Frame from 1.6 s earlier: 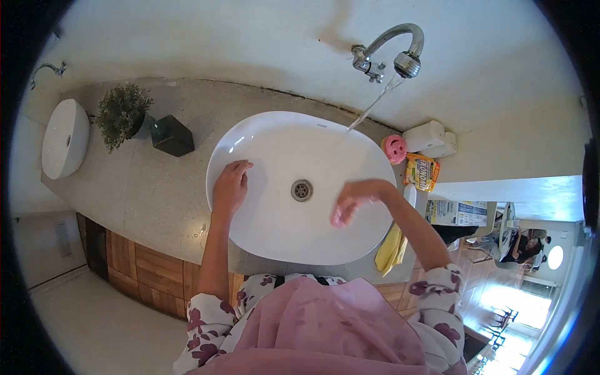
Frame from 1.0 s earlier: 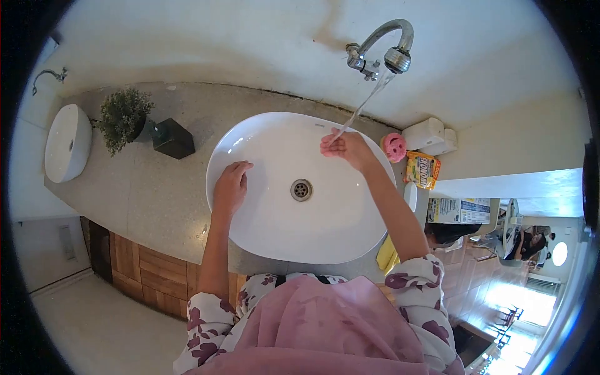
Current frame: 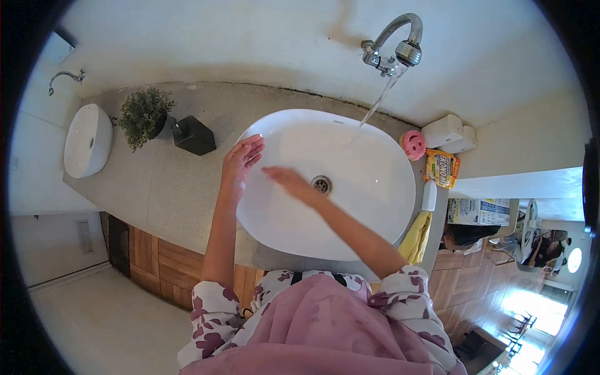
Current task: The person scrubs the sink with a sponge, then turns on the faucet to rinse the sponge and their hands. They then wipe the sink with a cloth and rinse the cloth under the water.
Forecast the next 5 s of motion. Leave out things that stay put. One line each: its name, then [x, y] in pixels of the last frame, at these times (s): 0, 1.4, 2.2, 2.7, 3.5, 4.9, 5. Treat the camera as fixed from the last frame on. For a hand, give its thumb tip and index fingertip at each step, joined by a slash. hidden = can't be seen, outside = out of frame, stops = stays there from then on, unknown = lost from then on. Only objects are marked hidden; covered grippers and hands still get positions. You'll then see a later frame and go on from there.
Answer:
left hand: [249, 144]/[258, 137] [322, 188]/[320, 187] [339, 127]/[345, 131] [355, 112]/[361, 118] [368, 78]/[384, 85] [346, 121]/[352, 129] [350, 114]/[358, 124]
right hand: [269, 175]/[262, 171] [376, 71]/[381, 56] [388, 54]/[385, 56] [383, 56]/[380, 58] [384, 55]/[381, 56] [381, 53]/[385, 55] [389, 55]/[387, 57]

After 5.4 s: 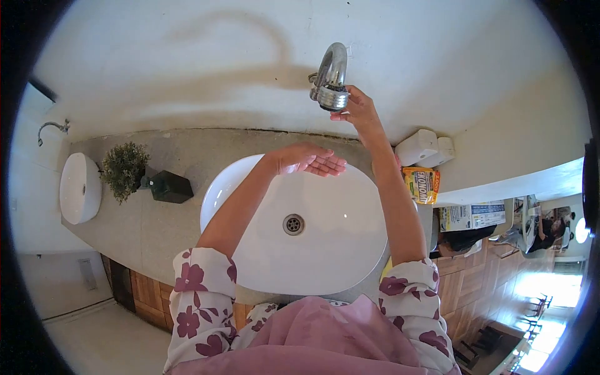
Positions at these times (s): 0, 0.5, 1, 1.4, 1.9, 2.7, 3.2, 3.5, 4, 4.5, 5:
left hand: [334, 149]/[342, 164] [344, 154]/[351, 167] [354, 156]/[361, 170] [351, 162]/[357, 176] [298, 217]/[299, 216] [299, 152]/[309, 151] [292, 137]/[305, 135] [280, 148]/[290, 146] [294, 137]/[308, 137] [297, 88]/[331, 88] [270, 122]/[308, 111]
right hand: [337, 99]/[333, 91] [334, 98]/[332, 87] [333, 98]/[332, 87] [334, 97]/[333, 88] [339, 80]/[332, 90] [336, 80]/[328, 91] [333, 84]/[330, 92] [336, 86]/[332, 91] [334, 85]/[332, 91] [331, 100]/[343, 96] [415, 220]/[418, 218]

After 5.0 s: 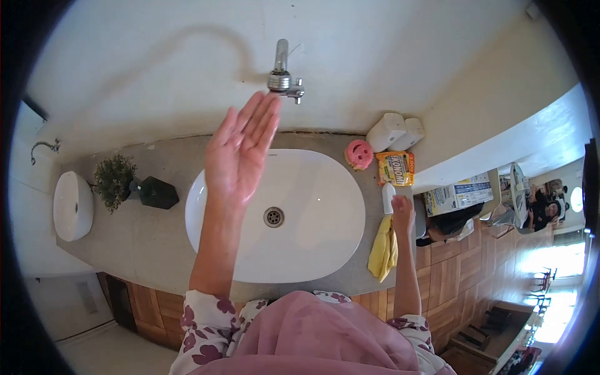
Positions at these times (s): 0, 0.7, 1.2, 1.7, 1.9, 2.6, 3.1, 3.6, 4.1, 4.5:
yellow cloth: [382, 249] [382, 249] [382, 249] [379, 252] [385, 208] [282, 138] [324, 151] [346, 165] [359, 175] [366, 227]
small white bottle: [388, 197] [389, 190] [380, 166] stops
left hand: [228, 107]/[262, 97] [261, 234]/[259, 225] [283, 236]/[280, 227] [259, 246]/[257, 240] [261, 252]/[259, 247] stops
right hand: [392, 200]/[395, 198] [391, 199]/[401, 189] [376, 174]/[389, 166] [382, 241]/[385, 224] [392, 199]/[399, 182] [259, 162]/[248, 157] [316, 171]/[303, 159] [330, 179]/[324, 163] [365, 171]/[360, 162] [354, 232]/[349, 225]

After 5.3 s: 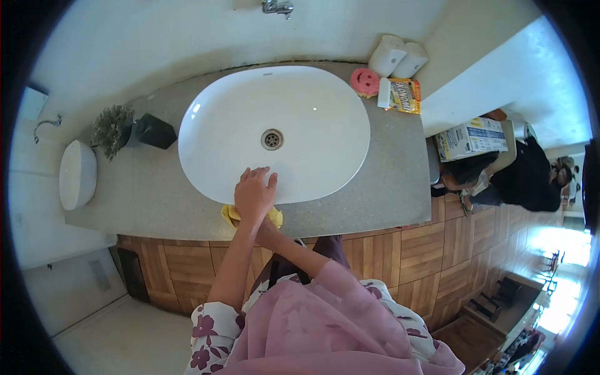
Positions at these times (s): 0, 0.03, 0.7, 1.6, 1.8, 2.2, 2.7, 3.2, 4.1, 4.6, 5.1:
yellow cloth: [251, 217] [257, 217] [414, 161] [377, 181] [374, 130] [365, 199] [299, 87] [190, 126] [319, 94] [320, 152] [313, 95]
left hand: [273, 175]/[265, 170] [273, 175]/[266, 170] [273, 170]/[267, 168] [268, 167]/[261, 167] [266, 167]/[258, 168] [262, 168]/[257, 167] [221, 161]/[214, 151] [176, 160]/[174, 155] [185, 158]/[180, 152] stops
right hand: [244, 227]/[237, 218] [253, 229]/[244, 220] [416, 165]/[417, 152] [378, 178]/[370, 170] [369, 135]/[361, 123] [370, 190]/[362, 182] [309, 88]/[301, 71] [192, 141]/[183, 126] [313, 103]/[304, 101] [326, 155]/[311, 148] [319, 105]/[304, 103]

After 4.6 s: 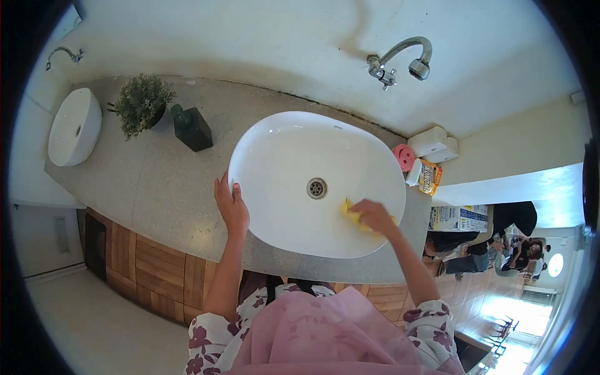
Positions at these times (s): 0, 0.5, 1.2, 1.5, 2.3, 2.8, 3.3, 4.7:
yellow cloth: [359, 216] [370, 164] [349, 203] [380, 152] [353, 236] [360, 199] [335, 206] [252, 185]
right hand: [363, 220]/[352, 210] [371, 174]/[359, 168] [362, 197]/[355, 186] [387, 160]/[377, 152] [359, 225]/[350, 222] [365, 206]/[360, 190] [331, 220]/[333, 203] [254, 187]/[258, 173]

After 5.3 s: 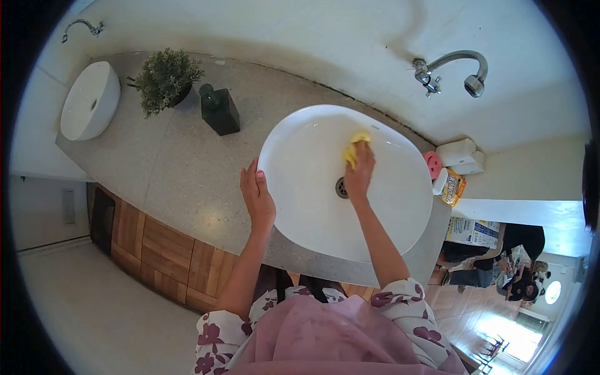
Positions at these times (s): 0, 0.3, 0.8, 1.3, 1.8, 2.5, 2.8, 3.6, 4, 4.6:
yellow cloth: [356, 149] [278, 165] [322, 222] [272, 147] [321, 239] [370, 167] [323, 221] [364, 215] [344, 236] [307, 222]
right hand: [348, 163]/[356, 141] [288, 181]/[281, 161] [334, 228]/[319, 210] [278, 167]/[272, 145] [337, 242]/[321, 237] [364, 181]/[362, 165] [337, 224]/[326, 222] [366, 231]/[356, 216] [346, 250]/[340, 235] [314, 213]/[303, 209]

